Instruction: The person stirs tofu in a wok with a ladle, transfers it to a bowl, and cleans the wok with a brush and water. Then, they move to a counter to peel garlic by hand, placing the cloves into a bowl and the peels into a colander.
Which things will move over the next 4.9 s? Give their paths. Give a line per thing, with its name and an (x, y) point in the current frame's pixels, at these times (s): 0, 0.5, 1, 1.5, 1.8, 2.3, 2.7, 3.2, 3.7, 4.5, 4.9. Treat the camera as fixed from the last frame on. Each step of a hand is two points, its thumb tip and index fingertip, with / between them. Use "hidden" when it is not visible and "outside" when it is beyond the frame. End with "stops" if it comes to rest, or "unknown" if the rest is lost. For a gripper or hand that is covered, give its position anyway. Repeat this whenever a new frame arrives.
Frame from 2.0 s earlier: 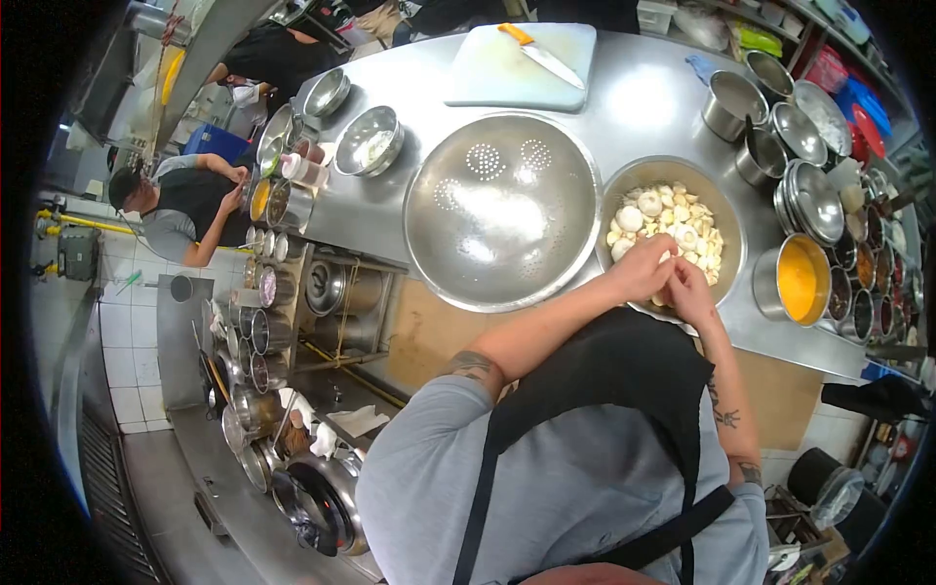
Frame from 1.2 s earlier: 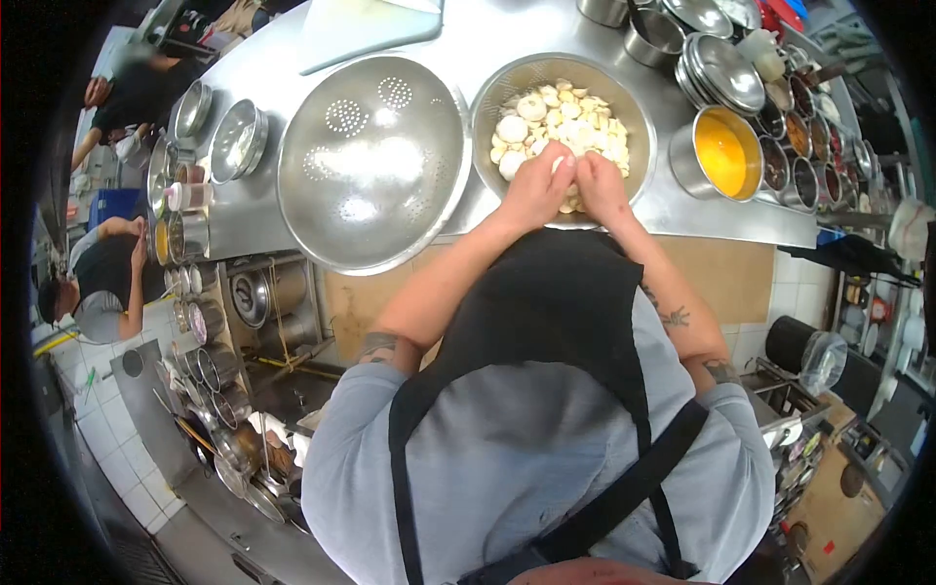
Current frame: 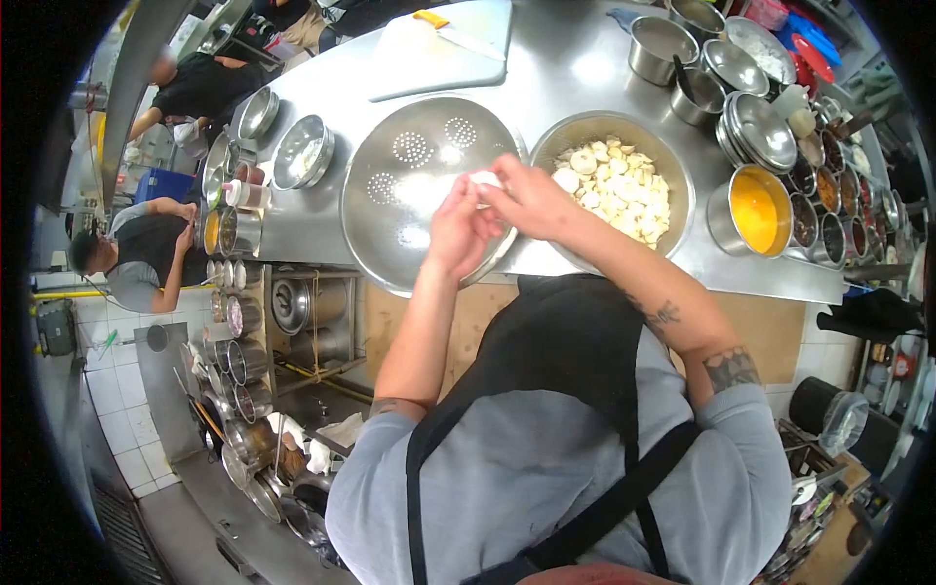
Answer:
white garlic bulb: (483, 181) (444, 196) (469, 175) (462, 174) (462, 172) (457, 186) (440, 188) (434, 184) (440, 190) stops
left hand: (475, 188)/(489, 176) (435, 184)/(454, 180) (466, 162)/(480, 163) (452, 170)/(464, 171) (450, 170)/(460, 166) (442, 172)/(452, 178) (424, 183)/(441, 178) (422, 182)/(435, 177) (425, 175)/(447, 173) (440, 178)/(454, 178) (428, 182)/(444, 177)
right hand: (486, 190)/(497, 176) (439, 178)/(461, 185) (470, 163)/(478, 165) (456, 176)/(477, 159) (451, 166)/(466, 165) (466, 175)/(470, 175) (444, 172)/(453, 166) (429, 184)/(434, 172) (449, 168)/(447, 178) (455, 167)/(453, 174) (430, 187)/(449, 172)

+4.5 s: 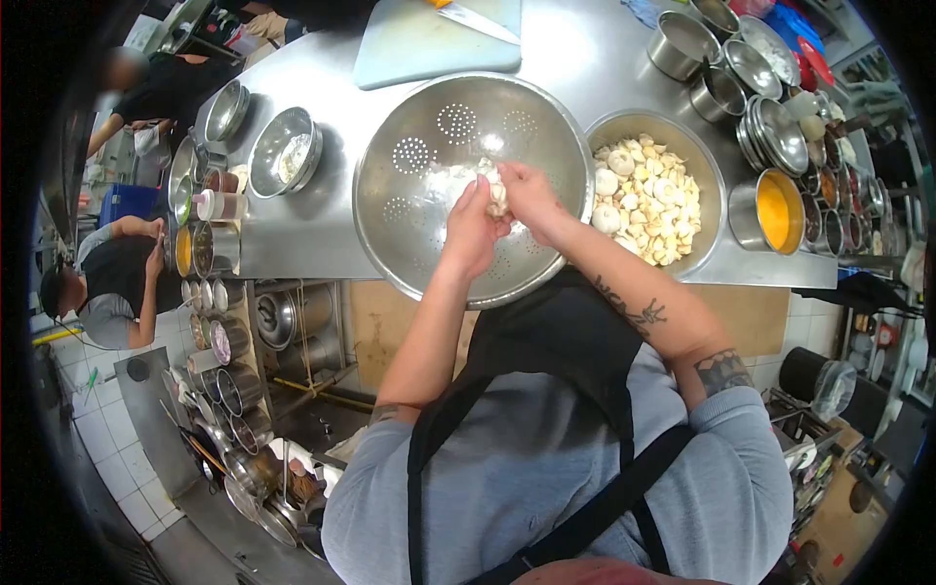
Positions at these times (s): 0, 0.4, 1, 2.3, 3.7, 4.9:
white garlic bulb: (494, 196) (489, 193) (462, 206) (471, 210) (663, 190) hidden
white garlic bulb: (665, 190) (665, 190) (665, 190) (665, 190) hidden (483, 206)
left hand: (485, 182)/(500, 181) (472, 186)/(489, 180) (449, 195)/(460, 174) (445, 197)/(468, 192) (482, 225)/(477, 208) (468, 192)/(493, 181)
right hand: (499, 168)/(492, 176) (476, 192)/(486, 172) (467, 214)/(465, 201) (472, 232)/(463, 191) (663, 200)/(670, 178) (494, 224)/(482, 191)

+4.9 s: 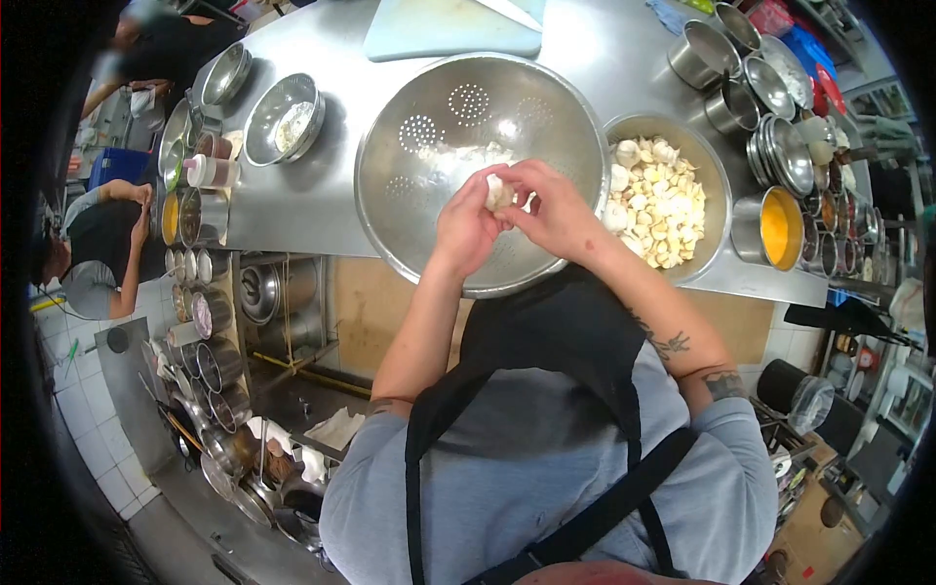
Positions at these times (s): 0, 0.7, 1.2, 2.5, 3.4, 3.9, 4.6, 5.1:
left hand: (482, 176)/(508, 167) (481, 182)/(496, 179) (477, 177)/(487, 170) (503, 198)/(498, 192) (477, 188)/(499, 182) (480, 175)/(493, 177) stops
right hand: (509, 211)/(499, 176) (498, 211)/(503, 206) (512, 197)/(508, 192) (511, 204)/(513, 201) (493, 194)/(495, 183) (491, 195)/(487, 183) (493, 188)/(492, 173) (490, 189)/(493, 174)

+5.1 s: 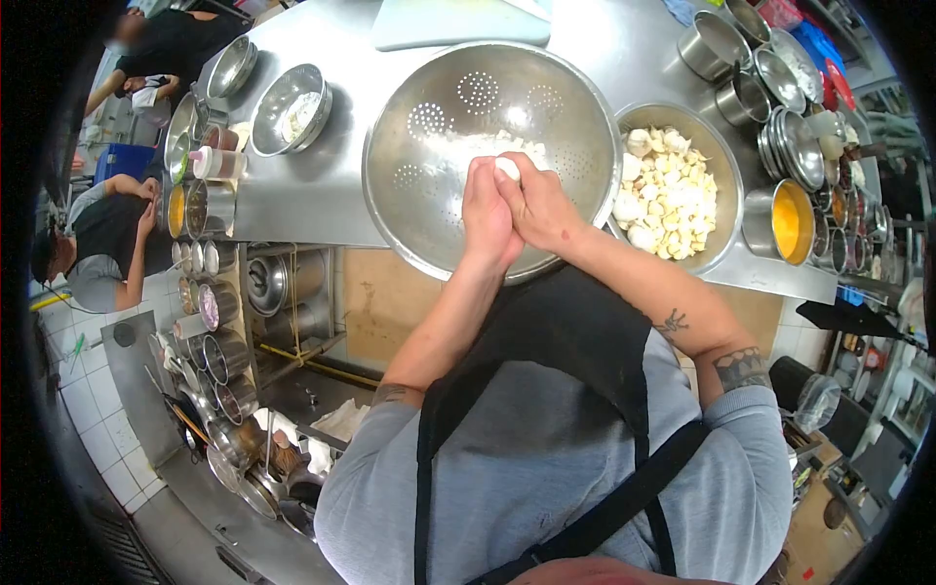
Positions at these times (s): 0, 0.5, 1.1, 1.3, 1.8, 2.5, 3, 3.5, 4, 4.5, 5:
white garlic bulb: (506, 171) (515, 187) (503, 165) (514, 185) (503, 179) (518, 192) (512, 177) (508, 181) (510, 192) (507, 174) (508, 176)
left hand: (488, 163)/(501, 164) (504, 172)/(516, 177) (493, 163)/(511, 159) (506, 164)/(522, 167) (489, 170)/(510, 168) (508, 167)/(524, 181) (488, 164)/(517, 165) (485, 171)/(517, 165) (499, 171)/(513, 161) (504, 174)/(512, 163) (502, 179)/(506, 163)
right hand: (500, 175)/(503, 160) (526, 179)/(524, 168) (508, 168)/(511, 171) (517, 163)/(517, 174) (504, 165)/(500, 169) (530, 154)/(526, 145) (508, 167)/(503, 155) (506, 173)/(504, 158) (508, 169)/(505, 166) (532, 159)/(531, 142) (527, 172)/(528, 145)

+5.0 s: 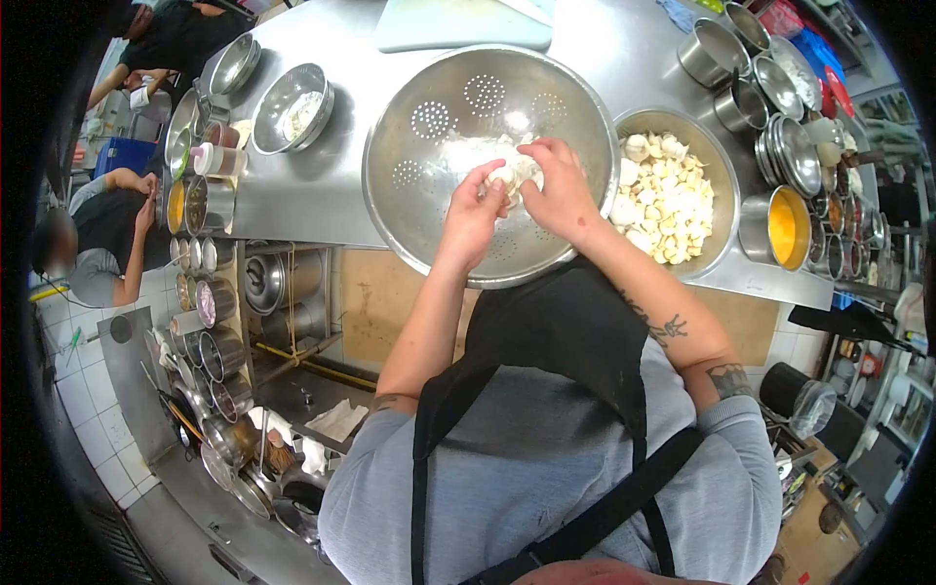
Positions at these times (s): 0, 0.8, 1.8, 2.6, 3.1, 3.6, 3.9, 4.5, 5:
white garlic bulb: (507, 178) (511, 195) (501, 187) (510, 175) (510, 182) (505, 188) (541, 187) (689, 189) (686, 197)
left hand: (501, 182)/(505, 165) (493, 176)/(510, 165) (486, 167)/(487, 185) (493, 170)/(492, 178) (489, 165)/(494, 182) (481, 167)/(492, 183) (481, 175)/(488, 193) (467, 196)/(469, 188) (467, 198)/(475, 188)
right hand: (526, 175)/(528, 148) (516, 167)/(523, 137) (509, 175)/(499, 179) (503, 176)/(493, 162) (503, 190)/(500, 171) (502, 206)/(503, 171) (553, 192)/(541, 168) (680, 193)/(689, 175) (678, 206)/(688, 189)

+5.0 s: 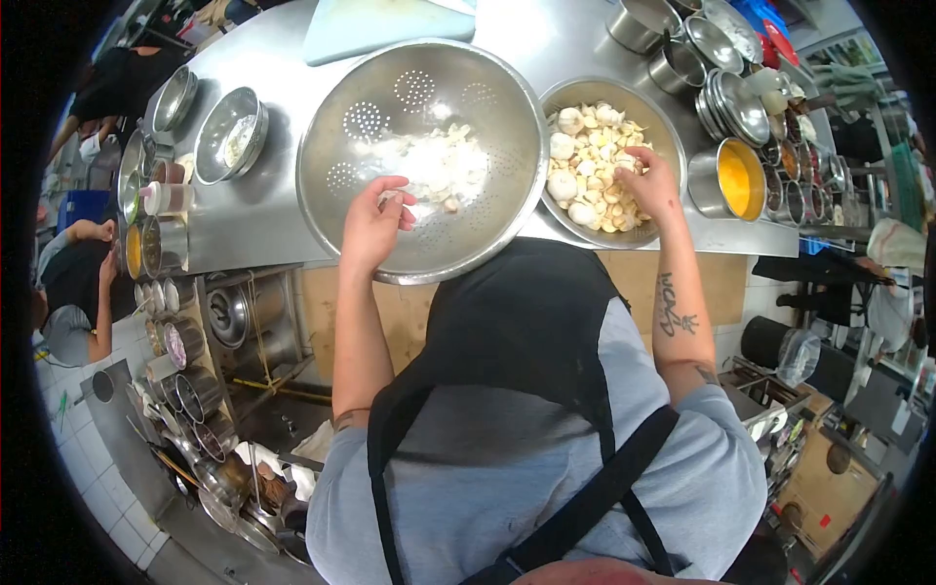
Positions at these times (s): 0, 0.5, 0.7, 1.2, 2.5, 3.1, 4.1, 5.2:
white garlic bulb: (570, 121) (570, 121) (570, 121) (573, 119) (437, 188) hidden (429, 184) (424, 166)
left hand: (400, 196)/(407, 184) (407, 198)/(401, 177) (416, 197)/(387, 156) (429, 202)/(417, 171) (425, 175)/(445, 170) (425, 183)/(432, 173) (430, 183)/(436, 172) (407, 161)/(429, 156)
right hand: (620, 172)/(628, 153) (616, 173)/(625, 154) (623, 159)/(634, 139) (566, 125)/(578, 106) (449, 201)/(433, 182) (439, 212)/(445, 216) (449, 204)/(451, 194) (420, 175)/(424, 161)

